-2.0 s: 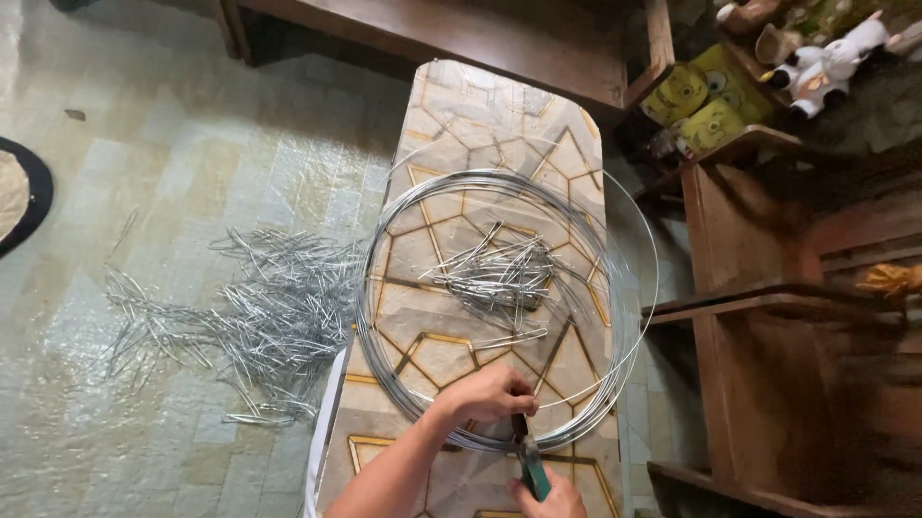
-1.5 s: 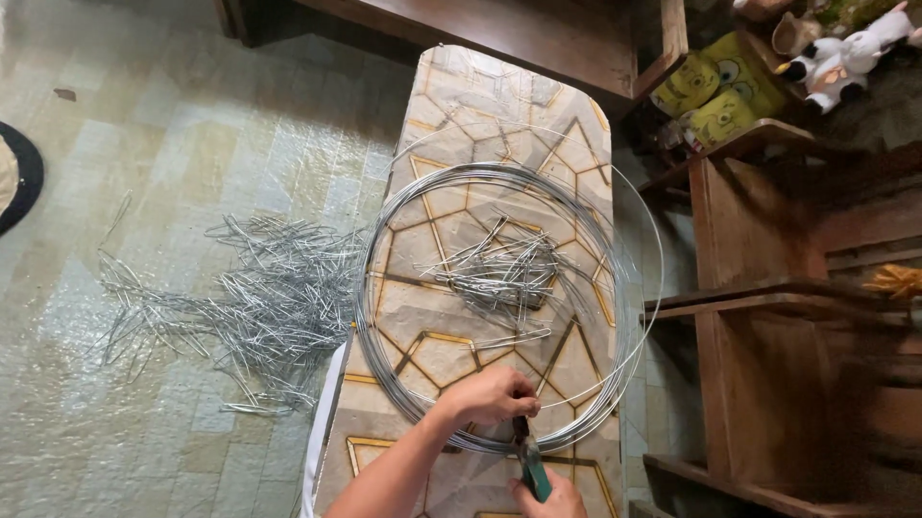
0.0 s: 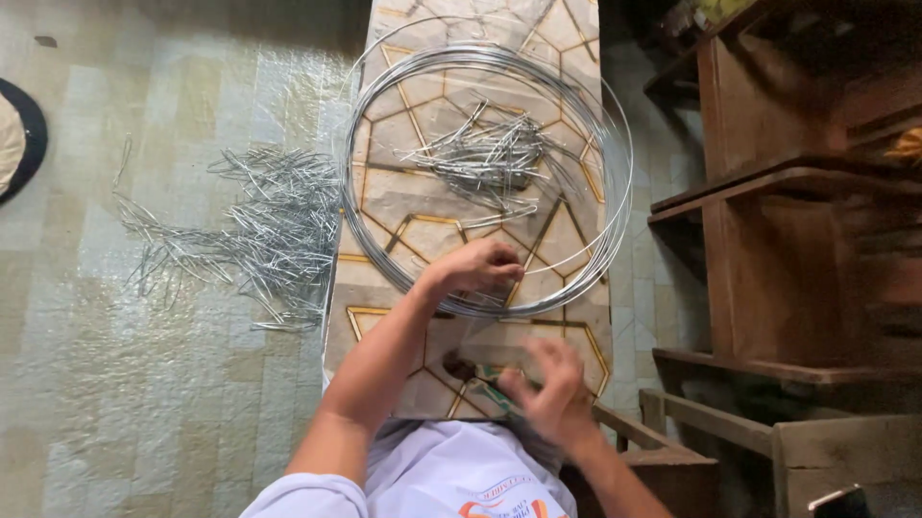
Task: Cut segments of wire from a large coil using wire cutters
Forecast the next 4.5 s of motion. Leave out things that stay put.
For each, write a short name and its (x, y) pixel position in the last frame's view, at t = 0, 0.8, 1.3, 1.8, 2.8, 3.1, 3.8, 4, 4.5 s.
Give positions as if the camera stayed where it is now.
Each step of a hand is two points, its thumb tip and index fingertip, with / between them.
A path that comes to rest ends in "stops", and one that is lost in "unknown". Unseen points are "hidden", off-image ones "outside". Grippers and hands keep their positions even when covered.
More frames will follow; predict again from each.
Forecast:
short cut wire piece: hidden (464, 288) (470, 265) (491, 185) (482, 188) hidden hidden hidden hidden
few short wire lengths: (500, 219) (500, 219) (500, 219) (500, 219) (500, 219) (500, 219) (487, 238) (479, 243) (479, 243)
left hand: (525, 272)/(513, 280) (459, 255)/(453, 255) (428, 259)/(430, 253) (474, 204)/(473, 198) (459, 196)/(452, 185) (456, 206)/(448, 202) (448, 247)/(447, 233) (436, 199)/(432, 179) (450, 196)/(457, 182)
right hand: (503, 374)/(519, 341) (587, 242)/(581, 245) stops

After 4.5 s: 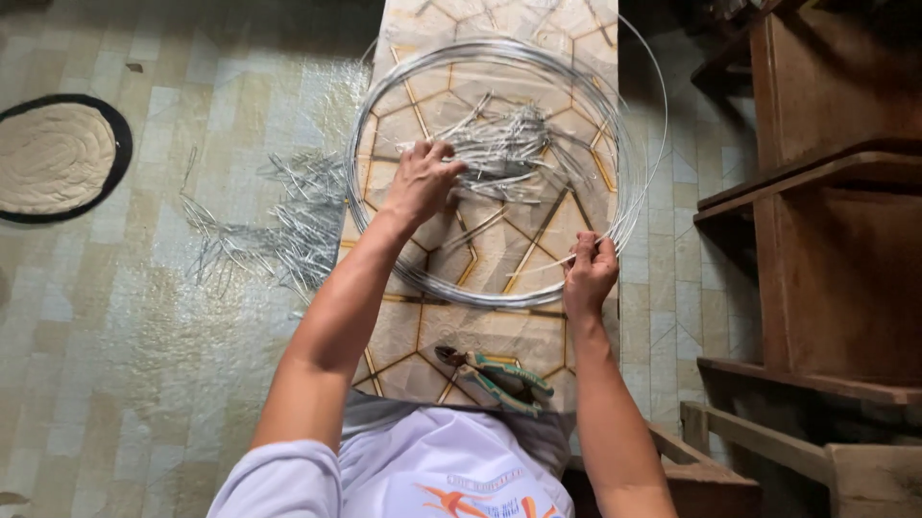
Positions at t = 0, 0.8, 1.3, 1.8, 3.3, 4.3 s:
left hand: (453, 187)/(459, 173) (435, 150)/(435, 152) (445, 179)/(446, 171) (467, 187)/(470, 180) (440, 166)/(434, 159) (490, 146)/(484, 146)

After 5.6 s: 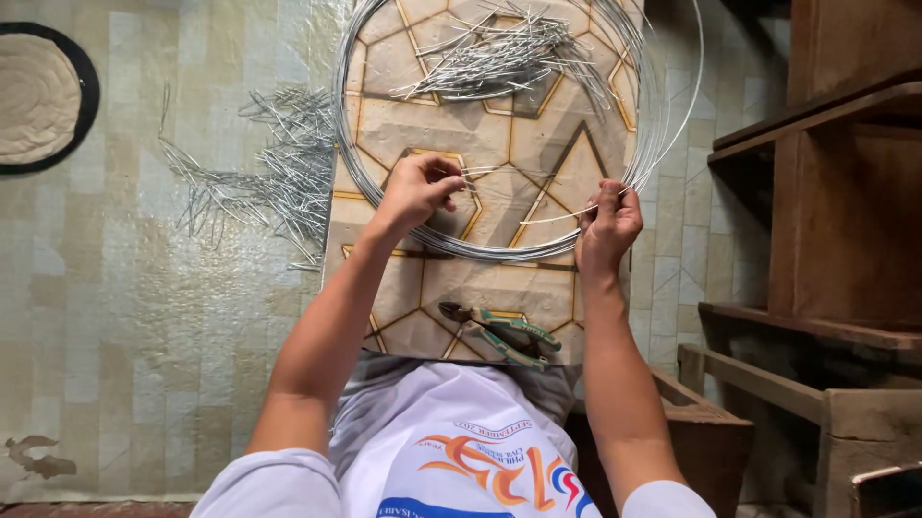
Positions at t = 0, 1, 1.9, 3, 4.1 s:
few short wire lengths: (478, 174) (509, 158) (507, 152) stops
left hand: (463, 182)/(462, 172) (483, 193)/(482, 190) (471, 192)/(479, 186) (470, 180)/(463, 159) (472, 182)/(464, 159)

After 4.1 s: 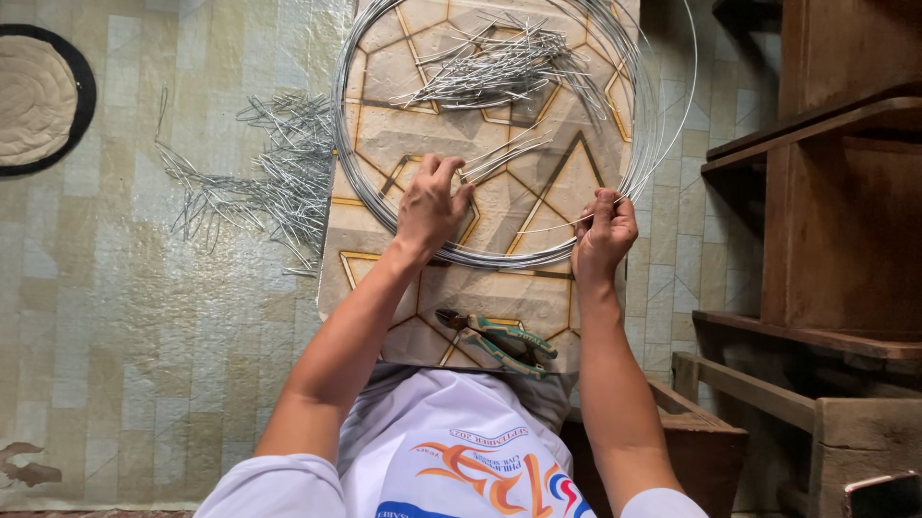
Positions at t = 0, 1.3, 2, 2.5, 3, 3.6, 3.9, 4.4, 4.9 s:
large coil of silver wire: (487, 118) (487, 113) (490, 115) (505, 134) (501, 146) (495, 143) (498, 138) stops
few short wire lengths: (503, 157) (503, 152) (470, 145) (469, 172) (454, 161) (464, 191) (467, 197) (467, 188) (471, 187)
left hand: (471, 189)/(463, 166) (465, 173)/(462, 174) (447, 148)/(451, 151) (449, 171)/(449, 166) (422, 148)/(425, 151) (438, 163)/(439, 163) (445, 169)/(447, 155) (440, 164)/(447, 156) (437, 162)/(446, 154)
right hand: (608, 192)/(600, 194) (610, 190)/(600, 193) (609, 190)/(601, 193) (572, 224)/(561, 232) (525, 239)/(524, 234) (558, 213)/(557, 209) (561, 191)/(587, 173) (549, 196)/(564, 176) (524, 200)/(532, 188)

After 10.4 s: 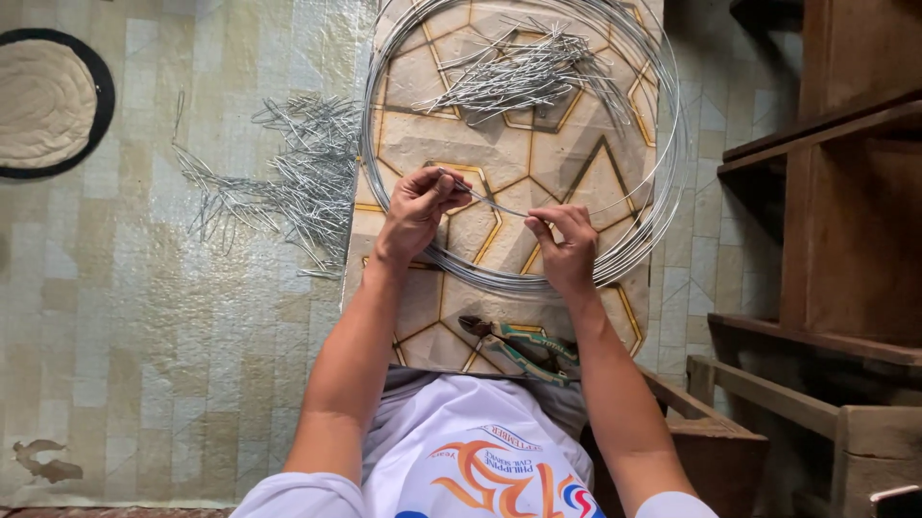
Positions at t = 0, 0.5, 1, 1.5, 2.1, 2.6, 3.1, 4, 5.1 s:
few short wire lengths: (494, 203) (496, 206) (495, 204) (469, 194) (467, 195) (462, 203) stops
left hand: (450, 179)/(457, 175) (459, 182)/(469, 176) (454, 176)/(459, 149) (528, 225)/(531, 209) (520, 228)/(523, 215) (519, 225)/(514, 225) (514, 228)/(514, 228) stops
right hand: (527, 219)/(531, 211) (536, 217)/(538, 219) (538, 217)/(541, 219) (533, 217)/(536, 220) (534, 219)/(536, 220) (529, 221)/(530, 222) (526, 221)/(529, 220) (476, 514)/(439, 464) (507, 371)/(520, 338)

